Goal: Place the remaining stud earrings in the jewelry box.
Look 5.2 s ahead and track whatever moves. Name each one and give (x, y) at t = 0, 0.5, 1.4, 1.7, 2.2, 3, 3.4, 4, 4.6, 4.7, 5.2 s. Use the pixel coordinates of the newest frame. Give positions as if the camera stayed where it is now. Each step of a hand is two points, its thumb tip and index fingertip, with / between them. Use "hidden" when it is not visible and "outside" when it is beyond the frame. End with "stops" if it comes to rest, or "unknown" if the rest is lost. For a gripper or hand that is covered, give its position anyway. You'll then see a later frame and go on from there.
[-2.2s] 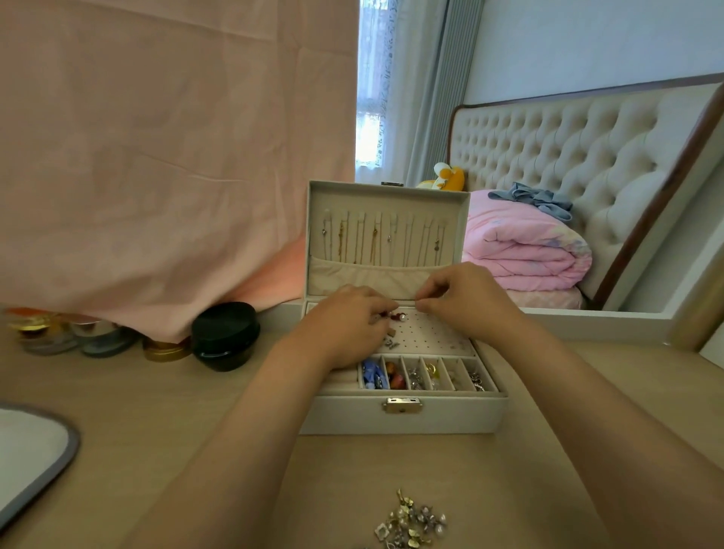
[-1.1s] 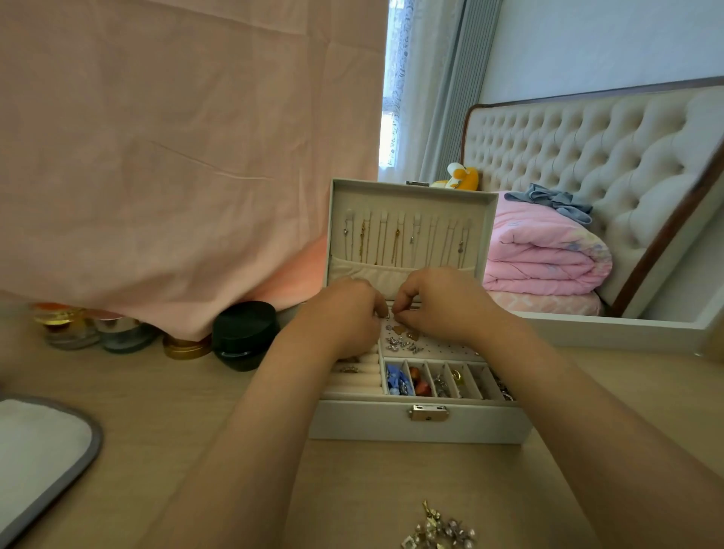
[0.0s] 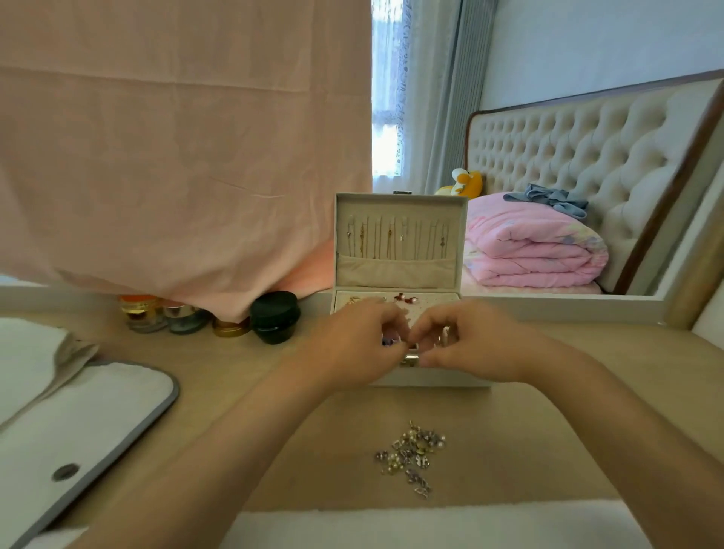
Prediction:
silver pearl stud earring: hidden hidden (409, 385) (411, 401) (409, 378) hidden hidden hidden hidden hidden (419, 276)
silver pearl stud earring: hidden (443, 445) (443, 445) (436, 417) (425, 375) (416, 267) (413, 287) (410, 314) (417, 318) stops
left hand: (409, 342)/(408, 336) (409, 422)/(419, 414) (412, 400)/(408, 383) (410, 403)/(420, 395) (413, 379)/(425, 370) (413, 260)/(417, 269) (412, 264)/(414, 282) (398, 270)/(410, 270) (422, 265)/(417, 268) (425, 265)/(418, 269) (417, 269)/(419, 269)
right hand: (419, 362)/(410, 347) (446, 440)/(431, 429) (411, 385)/(414, 395) (440, 447)/(435, 429) (426, 379)/(423, 373) (419, 266)/(418, 266) (415, 273)/(411, 265) (409, 308)/(411, 307) (412, 283)/(412, 267) (412, 285)/(414, 269) (425, 271)/(424, 262)

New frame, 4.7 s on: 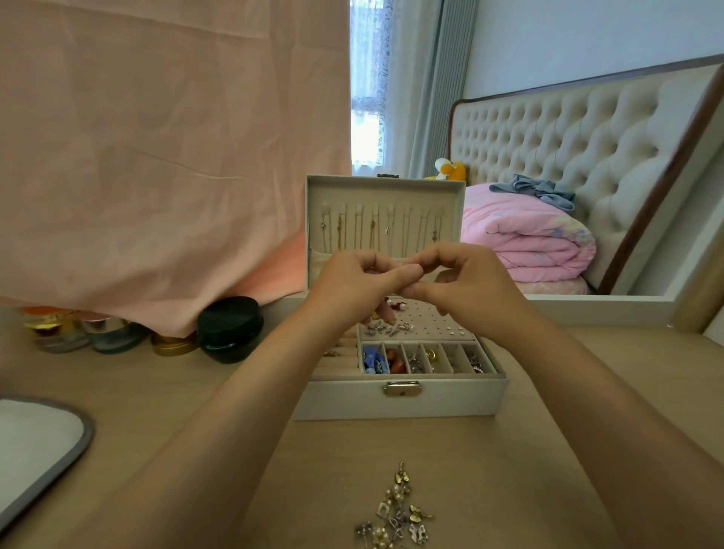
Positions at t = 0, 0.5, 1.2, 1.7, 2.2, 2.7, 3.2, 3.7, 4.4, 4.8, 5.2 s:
silver pearl stud earring: hidden (411, 279) (414, 318) (416, 331) stops
gold leaf stud earring: (402, 474) (402, 474) (402, 474) (402, 474) (402, 474) (402, 474) (402, 474) (399, 463) (386, 453) stops
gold leaf stud earring: (417, 514) (417, 514) (417, 514) (417, 514) (417, 514) (417, 514) (417, 514) (417, 514) (417, 514) (414, 496) (411, 478)
left hand: (418, 265)/(409, 270) (409, 270)/(410, 271) (402, 314)/(412, 310) (402, 329)/(411, 317) (405, 326)/(414, 312) (386, 390)/(394, 388) (389, 478)/(398, 465) (392, 479)/(403, 462) (387, 464)/(380, 461) (390, 464)/(401, 454) (388, 466)/(394, 461)
right hand: (402, 290)/(404, 271) (418, 273)/(417, 261) (417, 319)/(417, 319) (419, 328)/(422, 332) (417, 315)/(413, 323) (406, 415)/(392, 413) (406, 475)/(393, 467) (403, 464)/(403, 464) (422, 513)/(407, 503) (410, 517)/(395, 509) (404, 520)/(393, 516)

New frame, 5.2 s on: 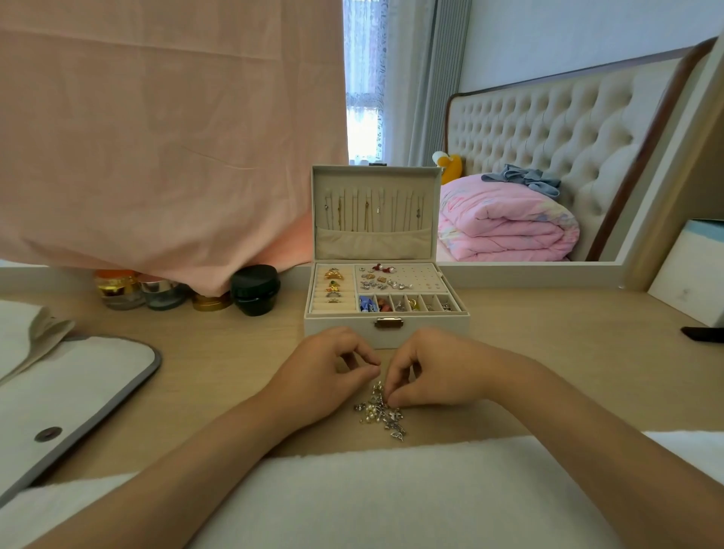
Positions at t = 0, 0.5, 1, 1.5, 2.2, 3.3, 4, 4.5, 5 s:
gold leaf stud earring: (378, 367) hidden hidden hidden hidden (392, 233) (400, 226) (401, 245) (401, 266)
gold leaf stud earring: (393, 376) (390, 361) (389, 321) (399, 236) (403, 239) (395, 267) stops
left hand: (376, 368)/(380, 364) (385, 365)/(388, 356) (386, 326)/(387, 326) (394, 235)/(400, 239) (389, 229)/(390, 231) (393, 226)/(388, 228) (399, 232)/(400, 224) (394, 245)/(399, 237) (391, 267)/(397, 262)
right hand: (387, 399)/(380, 398) (394, 360)/(398, 357) (391, 330)/(381, 309) (402, 241)/(399, 232) (403, 243)/(404, 239) (393, 241)/(391, 228) (404, 231)/(398, 223) (402, 248)/(402, 242) (404, 263)/(401, 267)

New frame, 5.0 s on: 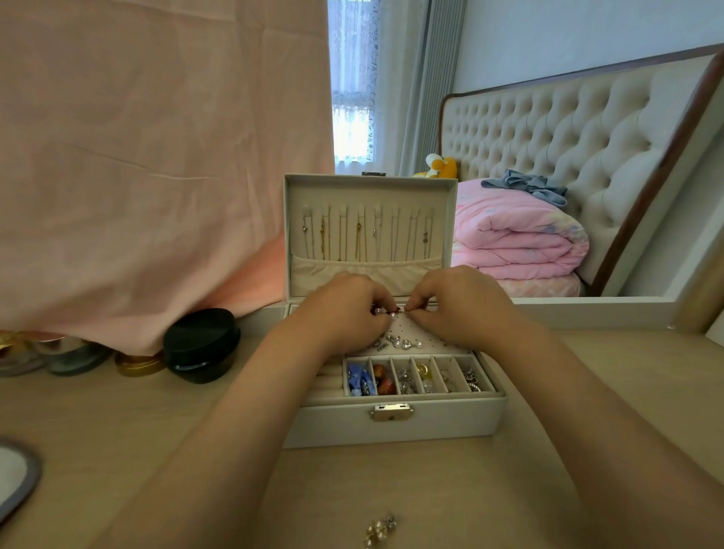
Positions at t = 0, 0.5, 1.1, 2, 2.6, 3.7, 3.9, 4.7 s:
gold leaf stud earring: (404, 310) (406, 312) (413, 326) (413, 326) (413, 326) hidden hidden hidden
gold and pearl stud earring: (379, 529) (379, 529) (379, 529) (374, 490) (382, 430) (419, 300) (417, 305) (420, 312)
gold and pearl stud earring: outside outside outside outside (353, 516) (402, 293) (400, 292) (413, 283)
left hand: (392, 313)/(399, 304) (400, 314)/(401, 297) (375, 412)/(378, 408) outside (369, 473)/(377, 478) (405, 273)/(413, 263) (402, 274)/(411, 263) (415, 279)/(417, 270)
right hand: (409, 306)/(405, 311) (415, 309)/(402, 311) (387, 433)/(381, 437) (382, 501)/(370, 490) (385, 434)/(376, 421) (418, 296)/(421, 295) (419, 300)/(422, 296) (423, 292)/(418, 282)

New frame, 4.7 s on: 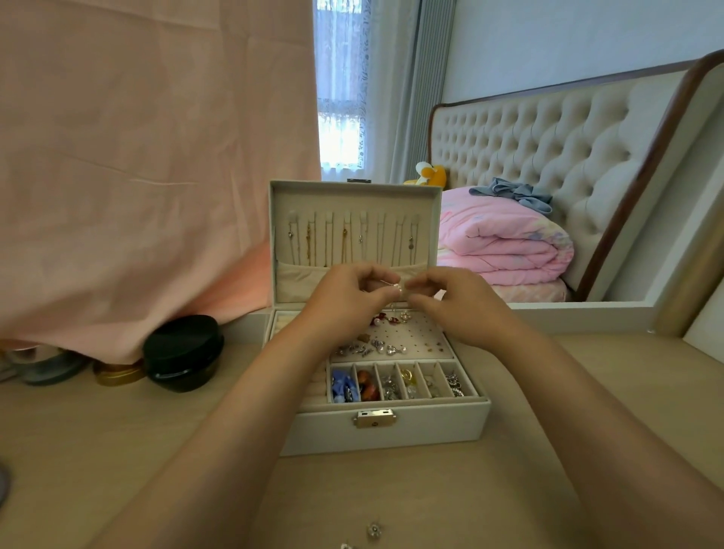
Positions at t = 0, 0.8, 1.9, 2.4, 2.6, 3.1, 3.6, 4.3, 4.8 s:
gold and pearl stud earring: (398, 289) (422, 299) (412, 317) (416, 326) (418, 330) (424, 345) stops
small silver stud earring: (374, 530) (374, 530) (374, 530) (374, 530) (374, 530) (374, 530) (347, 496) (336, 498) (344, 490)
square silver stud earring: outside outside outside outside outside outside outside outside (350, 477)
left hand: (400, 285)/(402, 276) (406, 293)/(414, 285) (405, 325)/(413, 293) (400, 317)/(399, 306) (370, 372)/(370, 376) (347, 539)/(363, 521) (345, 529)/(363, 493) (334, 504)/(331, 498) (336, 504)/(346, 490)
right hand: (408, 298)/(404, 288) (420, 298)/(421, 290) (416, 317)/(419, 319) (403, 325)/(400, 322) (378, 388)/(371, 385) (376, 533)/(366, 513) (345, 505)/(350, 509) (327, 548)/outside (349, 474)/(355, 490)

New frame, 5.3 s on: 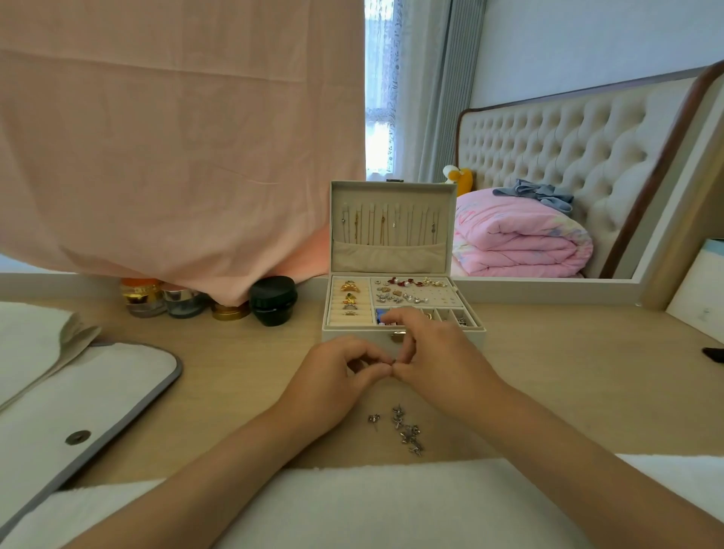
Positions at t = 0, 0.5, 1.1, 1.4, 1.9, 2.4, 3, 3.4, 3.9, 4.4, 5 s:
small silver stud earring: hidden hidden hidden hidden hidden (378, 245) (389, 253) (388, 269) (383, 276) (382, 276) (378, 273)
square silver stud earring: (393, 364) (389, 361) (394, 279) (386, 262) (377, 279) (378, 282) (378, 282) hidden hidden hidden hidden
left hand: (388, 369)/(396, 360) (386, 362)/(395, 367) (376, 265)/(383, 262) (374, 242)/(380, 240) (376, 248)/(375, 246) (376, 238)/(377, 241) (377, 257)/(382, 253) (377, 278)/(388, 276) (371, 273)/(387, 270) (373, 277)/(385, 279) (366, 265)/(381, 262)
right hand: (389, 364)/(378, 316) (384, 363)/(373, 332) (396, 284)/(396, 277) (386, 263)/(381, 258) (374, 275)/(375, 276) (378, 252)/(373, 247) (389, 253)/(388, 250) (388, 265)/(386, 267) (383, 271)/(383, 274) stops

